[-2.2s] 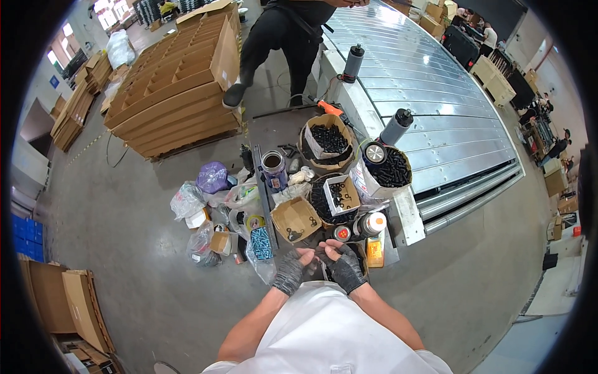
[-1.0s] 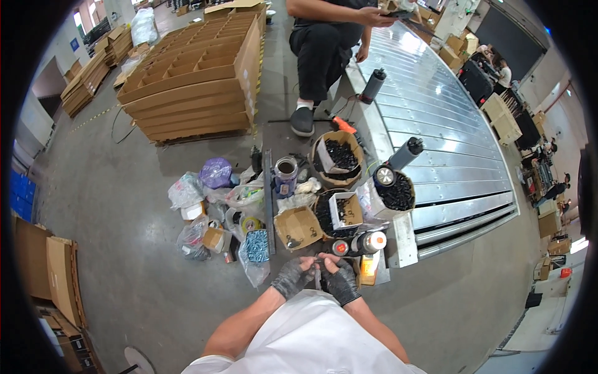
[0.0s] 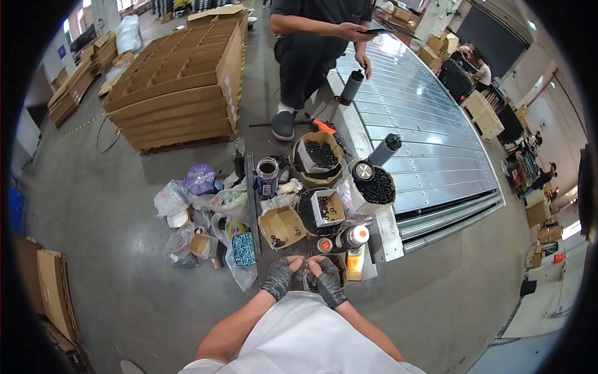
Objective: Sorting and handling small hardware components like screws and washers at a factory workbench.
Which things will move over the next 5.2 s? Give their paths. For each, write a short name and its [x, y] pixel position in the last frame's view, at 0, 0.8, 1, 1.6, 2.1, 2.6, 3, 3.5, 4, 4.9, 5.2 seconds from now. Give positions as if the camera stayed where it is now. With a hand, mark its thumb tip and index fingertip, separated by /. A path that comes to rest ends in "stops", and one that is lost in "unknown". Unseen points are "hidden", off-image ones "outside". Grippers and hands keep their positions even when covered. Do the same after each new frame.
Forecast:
small bunch of black screws: [306, 264] [311, 297] [307, 309] [322, 300] [323, 299] hidden hidden hidden hidden hidden hidden
left hand: [300, 260]/[305, 259] [309, 298]/[311, 291] [309, 315]/[307, 310] [319, 304]/[324, 296] [326, 301]/[330, 294] [315, 289]/[315, 285] [319, 294]/[317, 289] [290, 281]/[285, 273] [296, 271]/[291, 263] [276, 260]/[276, 265] [299, 267]/[297, 260]
right hand: [312, 262]/[311, 261] [315, 298]/[315, 296] [312, 310]/[313, 308] [333, 294]/[319, 298] [330, 296]/[317, 300] [341, 299]/[329, 301] [342, 300]/[331, 302] [351, 295]/[341, 295] [337, 295]/[326, 298] [331, 284]/[323, 277] [332, 271]/[321, 275]

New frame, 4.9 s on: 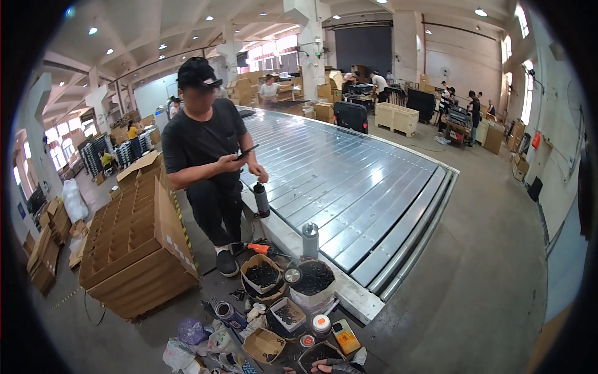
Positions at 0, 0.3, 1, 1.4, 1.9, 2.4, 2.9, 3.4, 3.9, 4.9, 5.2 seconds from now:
small bunch of black screws: hidden hidden [294, 359] [292, 362] outside outside outside outside [259, 361] [268, 349] [269, 348]
small black washers: hidden hidden hidden hidden hidden hidden hidden [274, 348] [264, 342] stops
left hand: [277, 366]/[279, 370] [289, 364]/[287, 360] [292, 360]/[294, 357] [288, 365]/[289, 361] outside outside outside outside [258, 363]/[258, 360] [262, 351]/[266, 349] [264, 350]/[270, 348]
right hand: [322, 365]/[313, 362] [315, 355]/[311, 362] [314, 351]/[308, 353] [314, 347]/[309, 352] [289, 349]/[282, 346] [274, 353]/[273, 346] [273, 356]/[272, 353] [275, 349]/[269, 347] [266, 339]/[261, 340] [269, 344]/[266, 343] [269, 343]/[267, 342]

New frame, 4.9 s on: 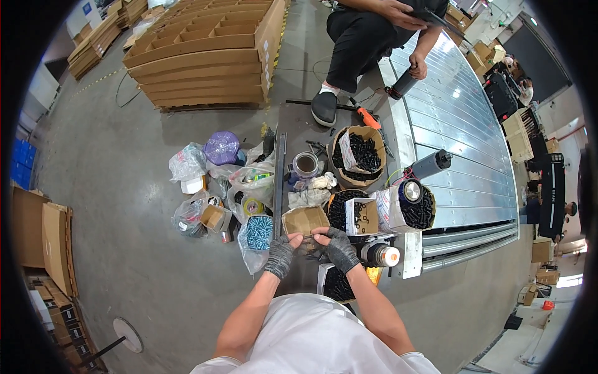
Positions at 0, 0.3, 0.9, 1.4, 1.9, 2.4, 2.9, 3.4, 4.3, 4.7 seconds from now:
small black washers: [313, 236] [314, 234] [320, 235] [320, 233] [320, 234] [325, 236] [325, 236] [323, 237] [315, 234] [315, 234]
right hand: [317, 237]/[313, 232] [318, 237]/[314, 232] [326, 239]/[322, 234] [324, 235]/[322, 233] [324, 235]/[323, 233] [334, 230]/[324, 228] [336, 243]/[326, 229] [328, 239]/[323, 232] [317, 238]/[318, 235] [317, 237]/[318, 232]

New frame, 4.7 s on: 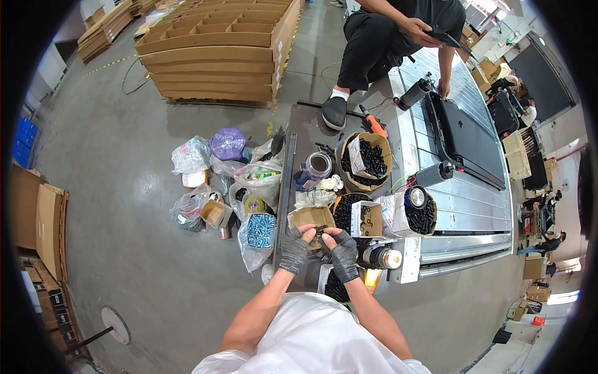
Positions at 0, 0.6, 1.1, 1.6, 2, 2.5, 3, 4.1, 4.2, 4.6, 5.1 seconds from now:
small bunch of black screws: [319, 229] [305, 228] [317, 242] [343, 279] [347, 300] [346, 316] [333, 295] hidden hidden hidden hidden
left hand: [314, 231]/[313, 226] [302, 229]/[303, 225] [314, 242]/[317, 238] [340, 282]/[342, 276] [344, 305]/[345, 298] [340, 322]/[338, 315] [308, 318]/[308, 314] [292, 317]/[292, 322] [289, 324]/[288, 328] [357, 321]/[350, 317] [434, 287]/[432, 283]
right hand: [325, 236]/[325, 232] [319, 230]/[318, 222] [323, 246]/[323, 239] [348, 284]/[348, 276] [353, 304]/[351, 299] [353, 318]/[351, 312] [339, 301]/[330, 297] [387, 332]/[386, 335] [390, 339]/[389, 342] [412, 344]/[410, 346] [448, 340]/[448, 342]

